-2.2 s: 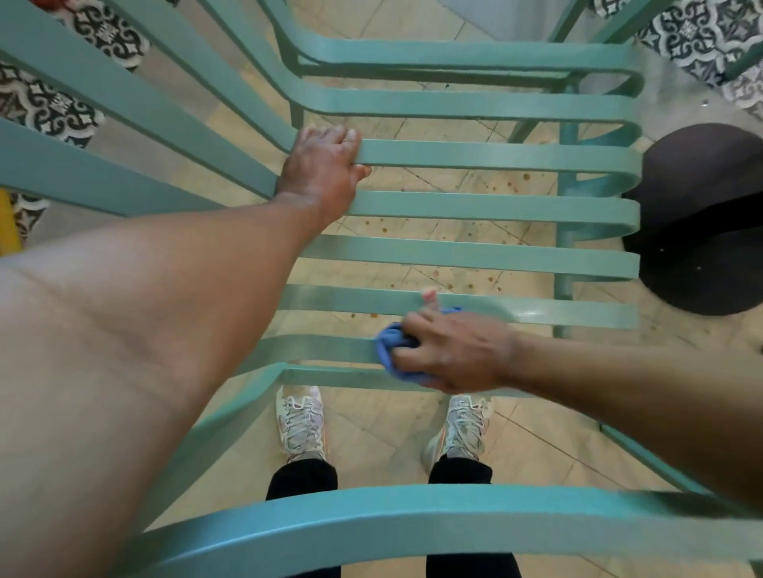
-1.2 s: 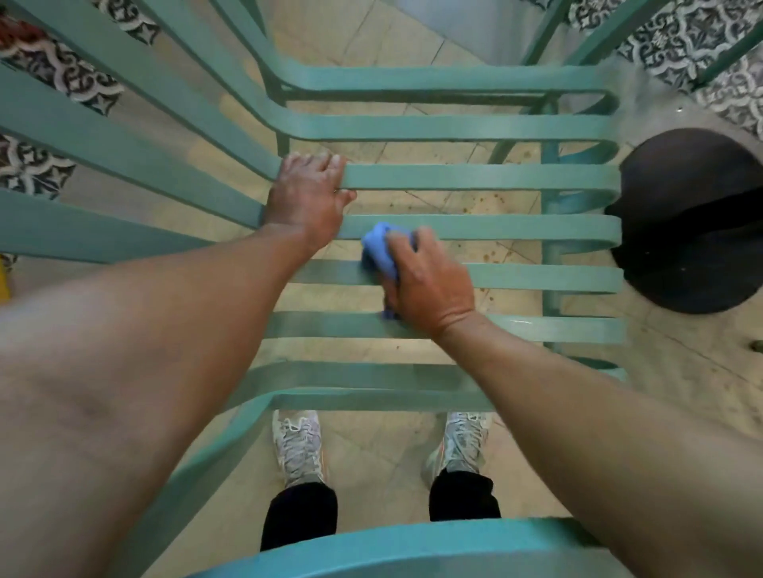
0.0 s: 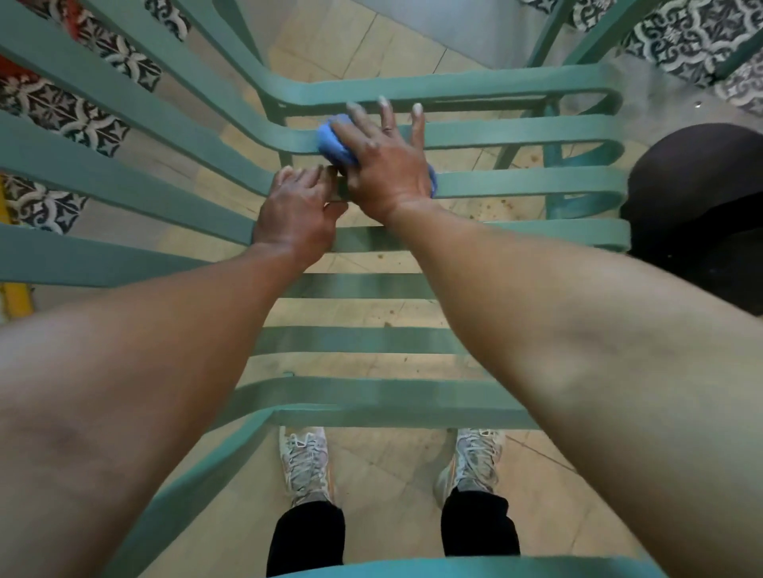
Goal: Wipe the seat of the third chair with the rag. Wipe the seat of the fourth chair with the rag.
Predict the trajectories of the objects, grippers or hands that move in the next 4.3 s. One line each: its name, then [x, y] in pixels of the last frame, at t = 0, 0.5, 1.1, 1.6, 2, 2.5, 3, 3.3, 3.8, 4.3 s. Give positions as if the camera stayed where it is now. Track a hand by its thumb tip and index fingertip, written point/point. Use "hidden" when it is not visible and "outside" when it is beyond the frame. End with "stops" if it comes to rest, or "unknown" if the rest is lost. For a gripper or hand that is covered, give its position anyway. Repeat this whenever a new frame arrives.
blue rag: [340, 143] [417, 103] [508, 194] [592, 353] hidden hidden hidden hidden hidden hidden
left hand: [340, 196]/[328, 171] [342, 195]/[330, 164] [353, 203]/[333, 160] [428, 331]/[426, 247] unknown
right hand: [348, 159]/[338, 123] [390, 114]/[401, 71] [481, 240]/[463, 187] [619, 410]/[576, 312] unknown

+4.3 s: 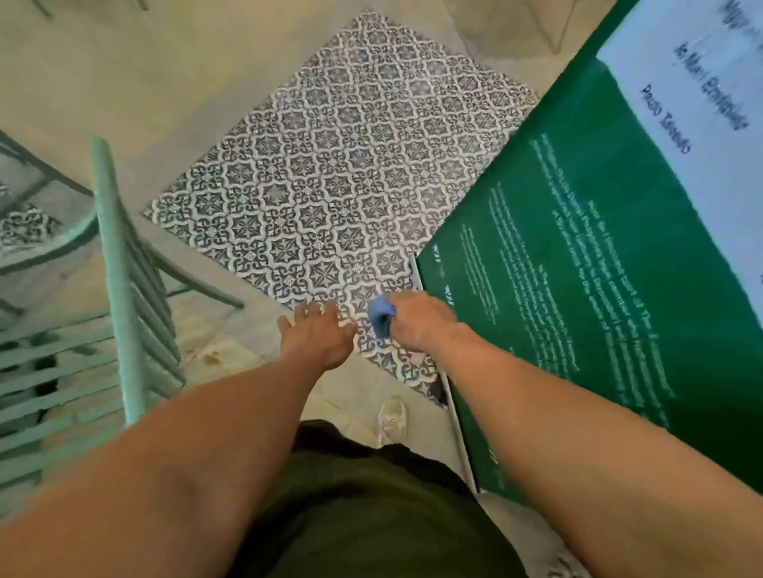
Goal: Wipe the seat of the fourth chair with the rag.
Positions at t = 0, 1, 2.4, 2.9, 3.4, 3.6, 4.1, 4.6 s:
blue rag: [381, 316] [170, 84] outside [25, 436] [55, 472] [189, 437] [12, 480] [9, 459]
left hand: [352, 321]/[329, 300] [152, 96]/[126, 108] [27, 317]/[51, 350] [129, 377]/[147, 398] [142, 389]/[165, 399] [152, 385]/[169, 397] [144, 390]/[167, 400] [146, 389]/[166, 398]
right hand: [396, 322]/[383, 318] [182, 73]/[176, 75] outside outside [50, 464]/[33, 491] [176, 432]/[184, 448] outside [5, 457]/outside

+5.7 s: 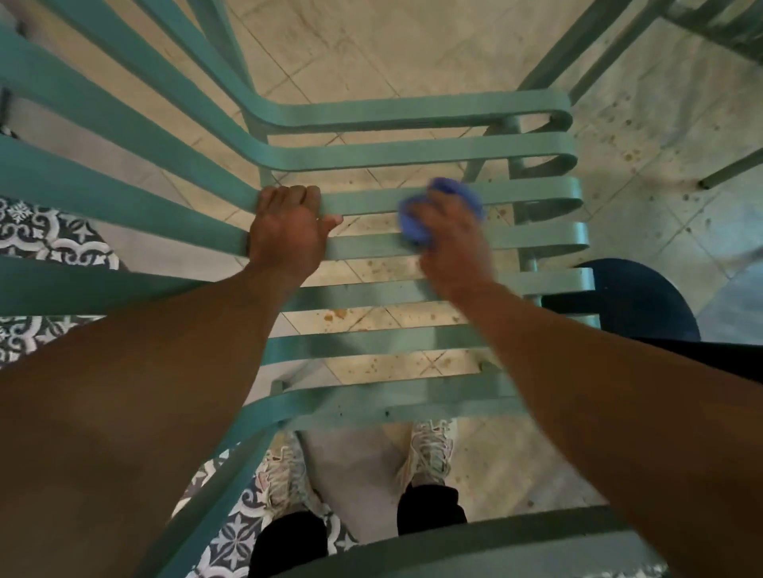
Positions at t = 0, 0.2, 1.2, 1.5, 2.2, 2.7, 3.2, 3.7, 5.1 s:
blue rag: [432, 209] [565, 234] [326, 323] [518, 319] [484, 358] [463, 336] [295, 321] [352, 251] [322, 145]
right hand: [435, 241]/[418, 207] [567, 255]/[569, 231] [328, 353]/[300, 323] [528, 368]/[489, 325] [508, 402]/[462, 397] [491, 347]/[464, 319] [320, 323]/[301, 285] [342, 244]/[350, 211] [321, 166]/[301, 122]

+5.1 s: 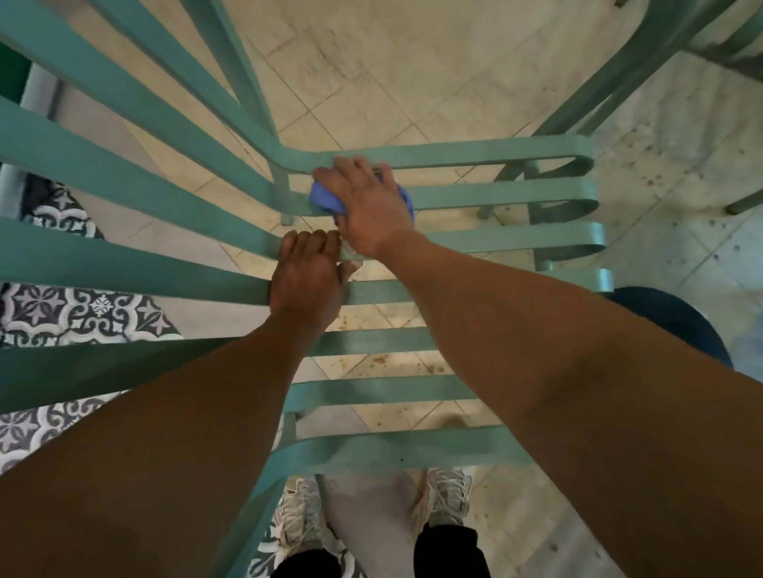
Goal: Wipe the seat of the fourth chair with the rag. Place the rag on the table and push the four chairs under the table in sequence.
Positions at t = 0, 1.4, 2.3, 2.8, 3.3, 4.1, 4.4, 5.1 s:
blue rag: [346, 197] outside hidden outside hidden hidden hidden hidden

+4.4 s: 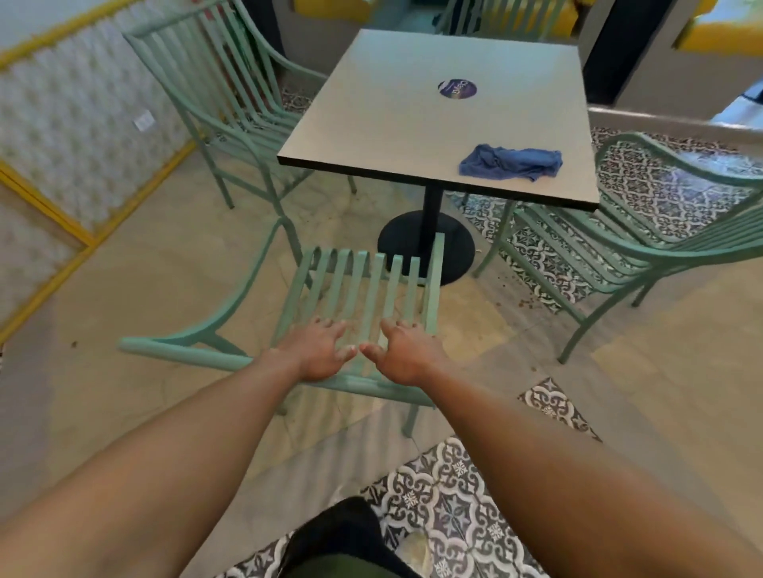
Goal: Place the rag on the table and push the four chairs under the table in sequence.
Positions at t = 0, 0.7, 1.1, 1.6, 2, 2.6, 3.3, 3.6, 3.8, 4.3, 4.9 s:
mint green slatted armchair: [340, 322] [317, 333] [324, 349] [332, 348] [357, 309] [376, 269] [380, 266] [524, 238] stops
left hand: [359, 344]/[345, 316] [234, 369]/[239, 359] [233, 386]/[243, 377] [243, 381]/[245, 369] [284, 326]/[283, 317] [318, 270]/[313, 262] [319, 281]/[315, 236] [362, 399]/[377, 352] [417, 455]/[432, 412] [751, 543]/[736, 485] outside
right hand: [361, 342]/[381, 322] [334, 384]/[344, 376] [330, 423]/[341, 417] [357, 422]/[363, 412] [386, 358]/[393, 355] [410, 295]/[418, 293] [411, 299]/[429, 262] [414, 403]/[456, 386] [460, 472]/[505, 471] outside outside

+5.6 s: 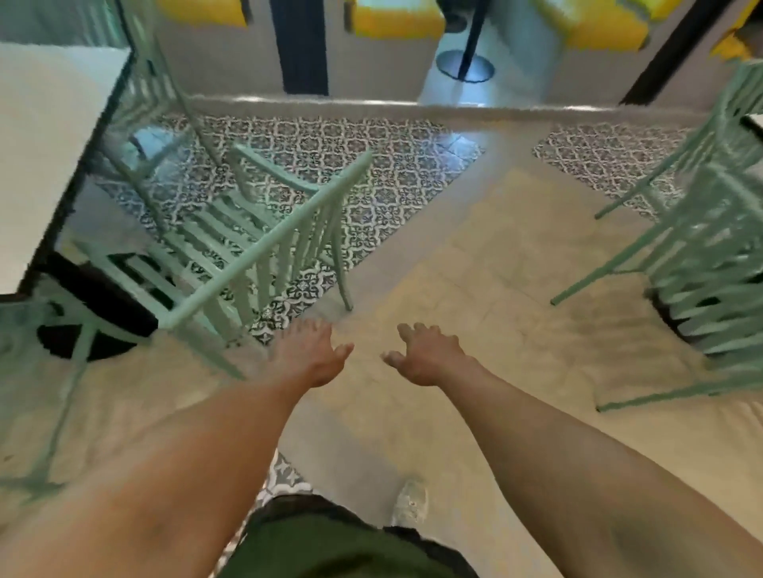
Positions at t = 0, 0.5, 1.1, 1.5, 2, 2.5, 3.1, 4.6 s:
mint green slatted armchair: [244, 250] [244, 250] [255, 259] [263, 241] [281, 208] [279, 192] [234, 174] [248, 82]
left hand: [351, 342]/[325, 319] [267, 258]/[212, 221] [248, 280]/[231, 290] [277, 245]/[255, 262] [329, 196]/[315, 215] [330, 175]/[315, 196] [273, 166]/[263, 191] [329, 59]/[305, 64]
right hand: [384, 352]/[402, 329] [288, 225]/[272, 170] [318, 207]/[311, 219] [328, 185]/[322, 195] [335, 139]/[326, 148] [327, 133]/[319, 142] [272, 129]/[270, 129] [334, 59]/[328, 54]

